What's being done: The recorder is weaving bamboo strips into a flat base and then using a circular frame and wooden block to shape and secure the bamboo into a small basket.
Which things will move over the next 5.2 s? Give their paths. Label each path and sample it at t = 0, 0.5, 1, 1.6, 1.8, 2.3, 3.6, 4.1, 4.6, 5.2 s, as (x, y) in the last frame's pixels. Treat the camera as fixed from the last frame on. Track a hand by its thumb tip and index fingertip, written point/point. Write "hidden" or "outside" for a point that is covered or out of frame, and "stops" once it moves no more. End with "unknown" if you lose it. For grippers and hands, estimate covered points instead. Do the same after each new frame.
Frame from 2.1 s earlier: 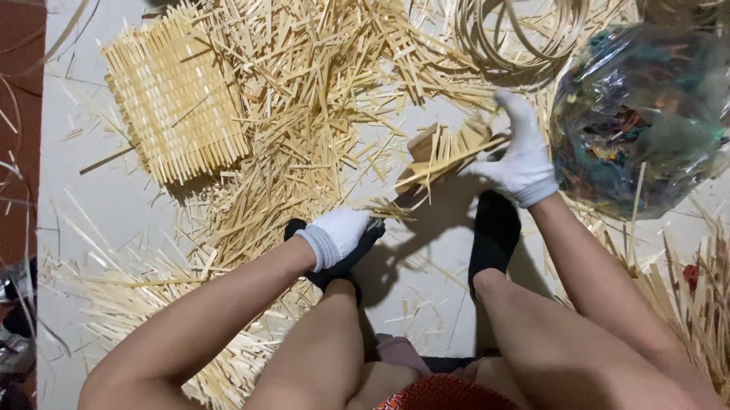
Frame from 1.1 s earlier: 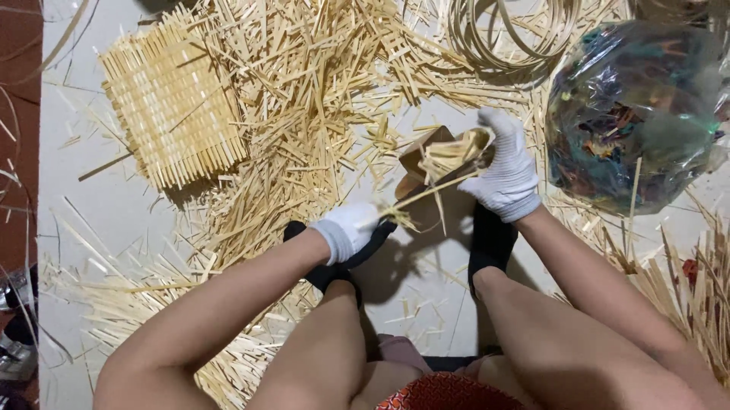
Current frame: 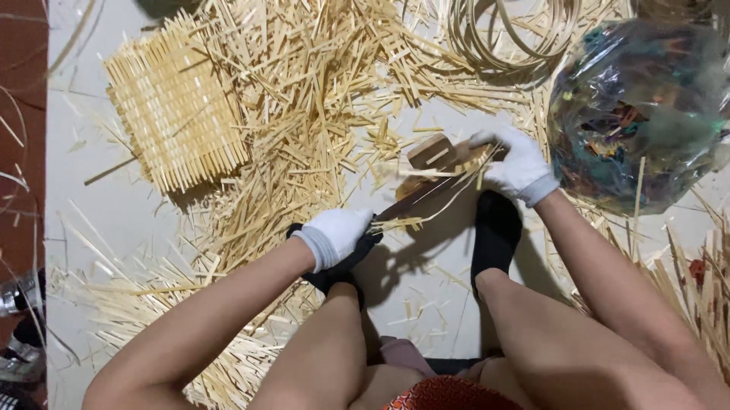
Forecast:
large black scissors: (383, 215) (383, 211) (386, 215) (375, 218) (335, 189) (318, 197) (305, 172) (322, 160) stops
wooden disc with block handle: (439, 162) (445, 152) (444, 155) (437, 161) (447, 146) (458, 149) (458, 149) (458, 149) (458, 149) (436, 156)
left hand: (374, 236)/(365, 227) (377, 232)/(369, 228) (375, 225)/(370, 225) (368, 239)/(363, 231) (344, 203)/(337, 211) (310, 204)/(294, 202) (309, 187)/(292, 181) (395, 266)/(388, 238) (425, 287)/(420, 265) (385, 136)/(382, 126)
right hand: (471, 168)/(476, 141) (475, 172)/(477, 142) (469, 173)/(473, 140) (454, 177)/(467, 151) (460, 187)/(478, 162) (451, 211)/(446, 204) (440, 231)/(434, 226) (626, 226)/(630, 179) (567, 282)/(559, 254) (462, 126)/(470, 117)

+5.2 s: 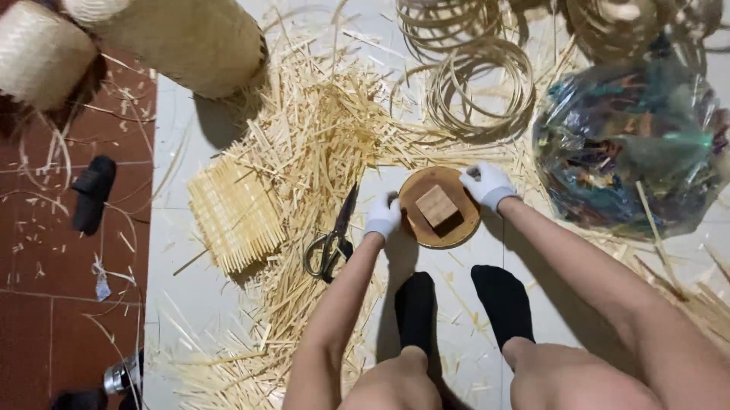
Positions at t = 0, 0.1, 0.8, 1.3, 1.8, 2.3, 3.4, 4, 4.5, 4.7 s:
wooden disc with block handle: (439, 207) (441, 212) (442, 234) (441, 243) (442, 235) (361, 185) (329, 187) stops
left hand: (397, 199)/(395, 192) (402, 196)/(398, 193) (420, 205)/(420, 217) (418, 206)/(421, 216) (454, 263)/(461, 227) (377, 195)/(362, 167) (409, 218)/(407, 216) (415, 216)/(413, 216) (411, 222)/(410, 221) (411, 222)/(409, 222)
right hand: (460, 179)/(468, 171) (458, 186)/(467, 182) (449, 201)/(455, 207) (449, 203)/(450, 206) (448, 209)/(453, 209) (448, 211)/(452, 211) (457, 228)/(466, 227) (438, 210)/(439, 206) (431, 211)/(434, 210) (428, 216)/(430, 215)

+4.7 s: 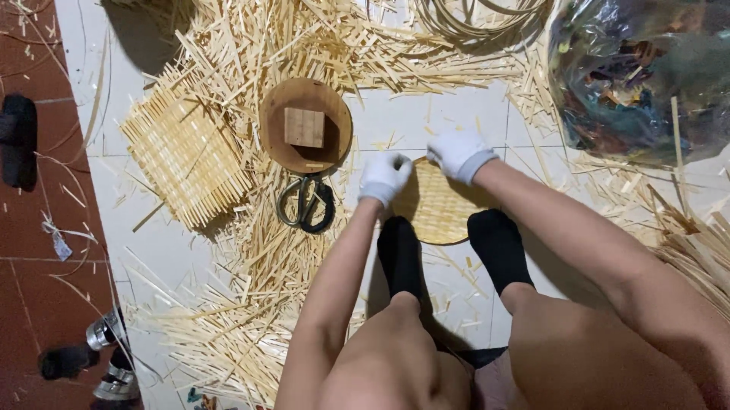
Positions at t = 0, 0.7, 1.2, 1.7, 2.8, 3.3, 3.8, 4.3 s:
long thin bamboo strip: hidden hidden hidden hidden hidden outside outside (567, 172)
left hand: (412, 166)/(409, 165) (412, 167)/(408, 165) (409, 157)/(405, 143) (453, 170)/(443, 152) (299, 154)/(301, 144) (410, 205)/(405, 197) (409, 197)/(404, 190) (403, 190)/(398, 186)
right hand: (433, 159)/(434, 156) (432, 155)/(435, 151) (447, 140)/(441, 136) (508, 108)/(446, 106) (545, 158)/(533, 131) outside outside (513, 169)/(512, 159)

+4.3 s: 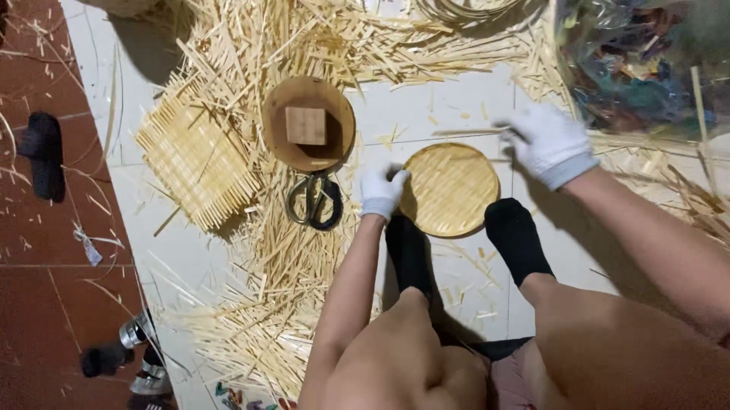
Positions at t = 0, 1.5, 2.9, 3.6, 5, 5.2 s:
long thin bamboo strip: (570, 136) (550, 84) (524, 129) (540, 141) (456, 146) (442, 145)
small dark clip: hidden hidden hidden hidden (465, 129) (441, 144)
left hand: (406, 172)/(401, 168) (413, 176)/(408, 166) (420, 159)/(417, 156) stops
right hand: (513, 138)/(512, 127) (461, 144)/(444, 144) (450, 149)/(450, 139) (469, 156)/(472, 144) (483, 135)/(472, 107) (442, 144)/(433, 126)

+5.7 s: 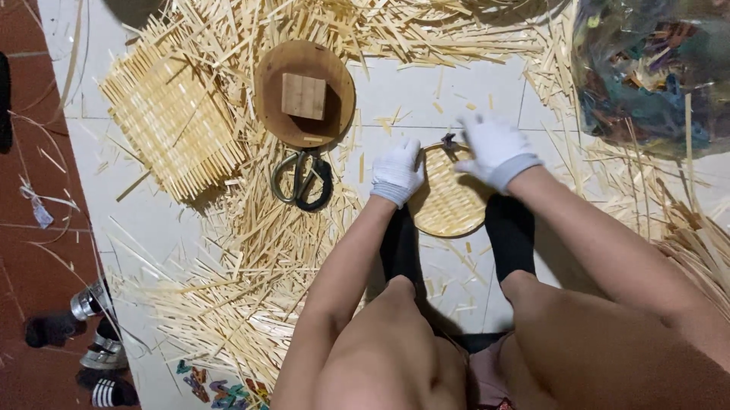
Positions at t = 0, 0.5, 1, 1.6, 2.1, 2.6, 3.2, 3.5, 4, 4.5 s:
round woven bamboo tray: (448, 190) (462, 171) (455, 178) (445, 191) (451, 189) (454, 180) (451, 183) (445, 183) (444, 168) (442, 181)
long thin bamboo strip: (468, 143) (521, 82) (585, 101) (437, 146) (444, 139) (451, 132) (450, 136) (449, 137) (446, 121) (438, 136)
small dark clip: (449, 145) (414, 181) (405, 196) (414, 230) (421, 228) (476, 231) (476, 230) (475, 231) (492, 194) hidden
left hand: (420, 158)/(414, 152) (403, 162)/(401, 161) (415, 167)/(407, 162) (408, 192)/(402, 178) (429, 150)/(442, 138) (408, 177)/(401, 169) (420, 159)/(419, 143) (425, 141)/(422, 140) (412, 147)/(421, 130) (396, 177)/(403, 135)
right hand: (458, 154)/(461, 127) (440, 124)/(433, 124) (473, 131)/(485, 126) (458, 156)/(454, 144) (461, 150)/(459, 141) (471, 125)/(483, 118) (470, 147)/(471, 136) (474, 147)/(474, 138) (470, 120)/(478, 114) (460, 147)/(463, 137)

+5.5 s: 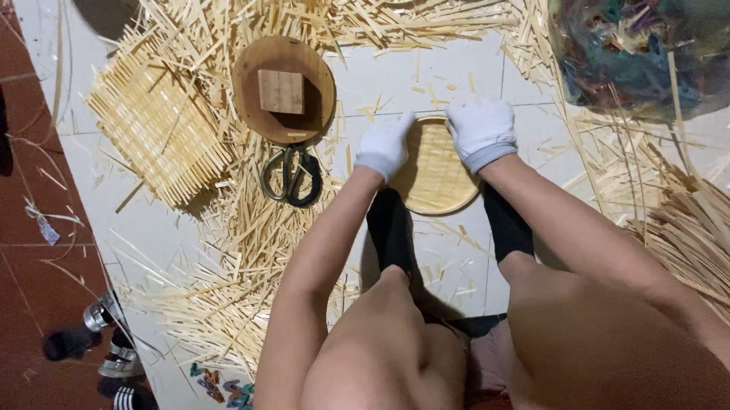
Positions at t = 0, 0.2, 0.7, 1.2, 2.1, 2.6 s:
round woven bamboo tray: (436, 165) (441, 178) (440, 176) (439, 179) (437, 186) outside
long thin bamboo strip: (431, 116) (421, 136) (424, 132) (431, 133) (417, 145) outside
small dark clip: hidden hidden hidden hidden (436, 146) outside
left hand: (401, 144)/(417, 119) (397, 163)/(402, 138) (396, 168)/(416, 130) (394, 166)/(416, 131) (373, 151)/(365, 130) (368, 135)/(366, 117)
right hand: (447, 122)/(456, 116) (440, 125)/(444, 127) (441, 131)/(440, 130) (447, 141)/(454, 131) (448, 139)/(444, 129) (499, 173)/(503, 163)

